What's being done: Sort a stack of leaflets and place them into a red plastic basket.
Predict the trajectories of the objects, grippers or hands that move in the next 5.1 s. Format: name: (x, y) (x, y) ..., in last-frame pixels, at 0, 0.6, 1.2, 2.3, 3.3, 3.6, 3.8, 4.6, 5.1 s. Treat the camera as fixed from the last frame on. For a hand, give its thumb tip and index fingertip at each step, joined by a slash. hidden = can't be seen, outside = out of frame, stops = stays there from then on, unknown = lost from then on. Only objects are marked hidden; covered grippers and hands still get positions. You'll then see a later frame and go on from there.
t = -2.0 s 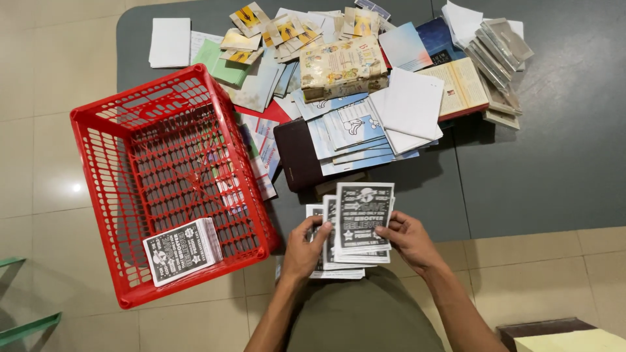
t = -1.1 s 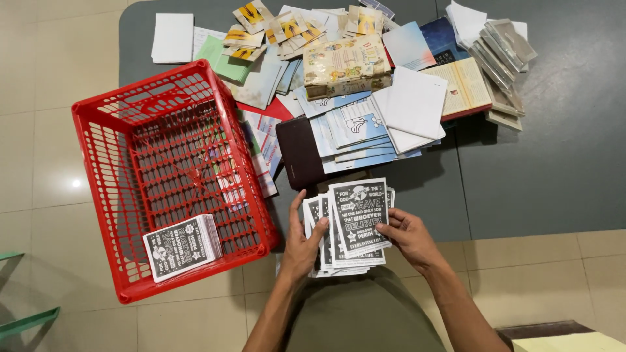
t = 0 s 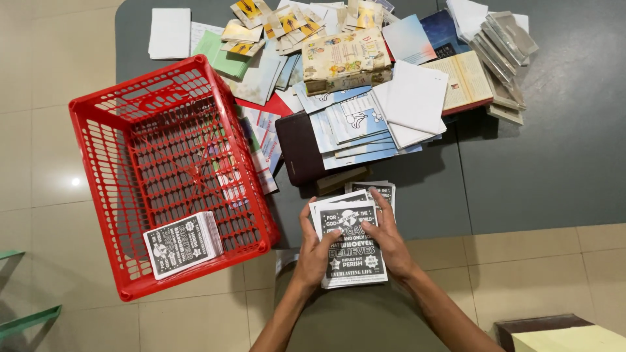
stack of black-and-white leaflets: (349, 242) (350, 257) (347, 257) (348, 260) (317, 244) (315, 241) (328, 239) stops
small bunch of black-and-white leaflets: (374, 199) (374, 199) (374, 199) (374, 199) (386, 209) (397, 210) (383, 216) (374, 212) (366, 218)
left hand: (336, 232)/(316, 198) (328, 240)/(323, 212) (329, 238)/(320, 214) (334, 241)/(325, 217) (305, 232)/(281, 204) (307, 229)/(311, 225) (329, 225)/(327, 221) (323, 221)/(317, 206) (335, 222)/(332, 223)
right hand: (365, 222)/(372, 190) (359, 249)/(361, 199) (355, 232)/(358, 215) (352, 229)/(351, 220) (395, 212)/(400, 206) (406, 212)/(403, 204) (395, 217)/(392, 207) (386, 213)/(379, 206) (377, 217)/(372, 209)

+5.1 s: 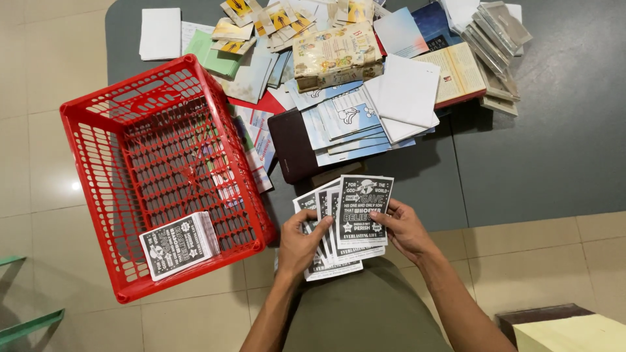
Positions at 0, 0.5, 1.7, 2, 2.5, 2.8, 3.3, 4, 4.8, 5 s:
small bunch of black-and-white leaflets: (361, 215) (373, 205) (366, 211) (361, 210) (362, 211) (365, 210) (363, 211) (381, 202) (375, 204) (373, 207)
left hand: (330, 220)/(328, 221) (323, 216)/(326, 212) (323, 219)/(321, 210) (325, 224)/(317, 205) (326, 221)/(327, 221) (327, 224)/(320, 228) (321, 222)/(318, 211) (322, 225)/(313, 216) (320, 222)/(310, 210) (317, 221)/(319, 212)
right hand: (372, 214)/(368, 205) (386, 204)/(380, 196) (380, 208)/(375, 196) (377, 209)/(374, 198) (377, 210)/(374, 201) (379, 209)/(375, 200) (379, 208)/(376, 199) (395, 201)/(393, 194) (391, 202)/(388, 194) (389, 204)/(387, 197)

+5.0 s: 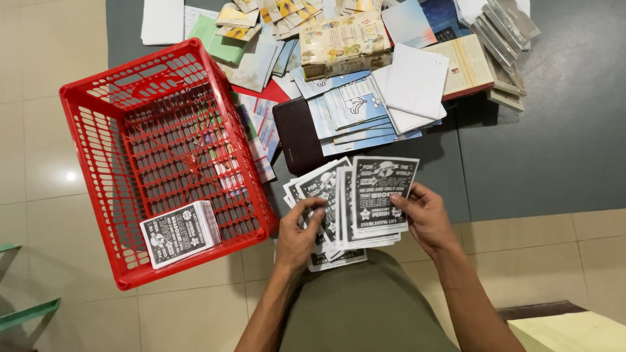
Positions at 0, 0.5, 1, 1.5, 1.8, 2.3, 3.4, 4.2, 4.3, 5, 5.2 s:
stack of black-and-white leaflets: (327, 217) (328, 224) (329, 217) (328, 220) (328, 219) (328, 213) (340, 220) (336, 229) (334, 230) (330, 225) (333, 224)
small bunch of black-and-white leaflets: (379, 198) (374, 203) (388, 190) (372, 199) (370, 202) (378, 196) (345, 218) hidden hidden hidden hidden
left hand: (322, 211)/(324, 202) (324, 213)/(325, 205) (321, 213)/(322, 205) (330, 211)/(328, 213) (331, 211)/(327, 212) (322, 209)/(303, 178) (324, 219)/(287, 178) (317, 216)/(294, 185) (319, 217)/(298, 187) (316, 213)/(310, 201) (319, 212)/(309, 197)
right hand: (395, 196)/(392, 189) (390, 198)/(388, 192) (403, 190)/(404, 185) (390, 196)/(389, 191) (388, 201)/(388, 191) (396, 194)/(395, 186) (357, 221)/(379, 180) (349, 215)/(366, 176) (340, 221)/(362, 180) (344, 225)/(352, 193) (342, 227)/(357, 186)

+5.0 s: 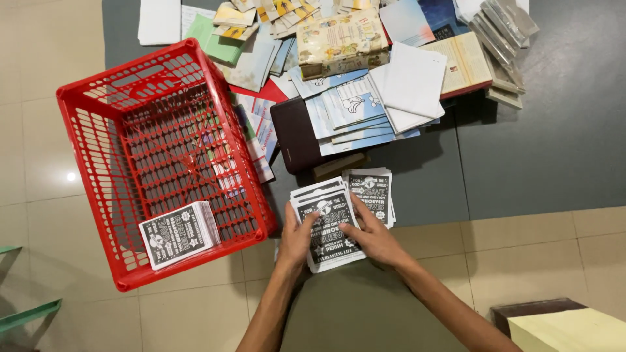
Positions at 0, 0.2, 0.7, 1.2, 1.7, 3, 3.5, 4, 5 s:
stack of black-and-white leaflets: (329, 225) (331, 224) (345, 242) (343, 251) (343, 250) (346, 252) (281, 252) (182, 253) (103, 265)
left hand: (315, 213)/(308, 201) (317, 212)/(307, 197) (320, 224)/(311, 189) (321, 222)/(319, 210) (323, 222)/(320, 211) (319, 250)/(320, 247) unknown
right hand: (342, 225)/(350, 193) (340, 227)/(355, 186) (349, 214)/(349, 184) (347, 217)/(344, 204) (345, 219)/(352, 185) (341, 218)/(339, 209) (278, 232)/(281, 222) (178, 220)/(184, 209) (113, 235)/(122, 212)

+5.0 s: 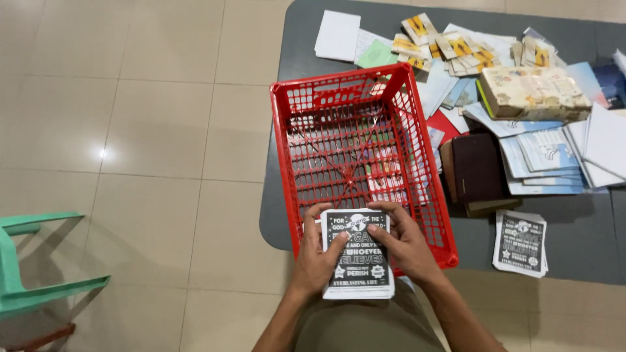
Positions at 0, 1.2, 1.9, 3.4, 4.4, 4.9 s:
stack of black-and-white leaflets: (357, 253) (358, 209) (341, 241) stops
left hand: (343, 231)/(327, 202) (341, 201)/(342, 194) (333, 212)/(331, 195) (349, 221)/(338, 212) (350, 209)/(335, 208) (345, 211)/(331, 214)
right hand: (371, 226)/(370, 205) (384, 209)/(378, 177) (352, 230)/(335, 210) (359, 243)/(367, 220) (347, 220)/(350, 203) (346, 222)/(350, 209)

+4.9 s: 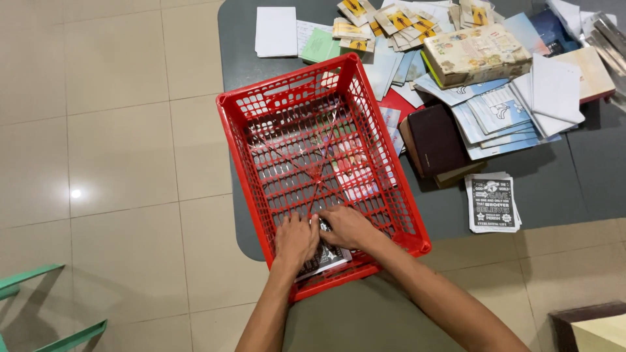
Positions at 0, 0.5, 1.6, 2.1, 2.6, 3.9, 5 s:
stack of black-and-white leaflets: (317, 248) (316, 245) (317, 245) (314, 242) (312, 241) (313, 240) (377, 214)
left hand: (316, 218)/(305, 222) (319, 218)/(305, 218) (325, 215)/(306, 218) (325, 215)/(309, 214) (327, 216)/(308, 214) (323, 212)/(306, 211) (433, 204)/(427, 193)
right hand: (319, 228)/(322, 213) (326, 234)/(339, 204) (335, 226)/(335, 221) (327, 240)/(341, 242) (326, 247)/(341, 217) (360, 251)/(356, 242) (500, 208)/(525, 195)

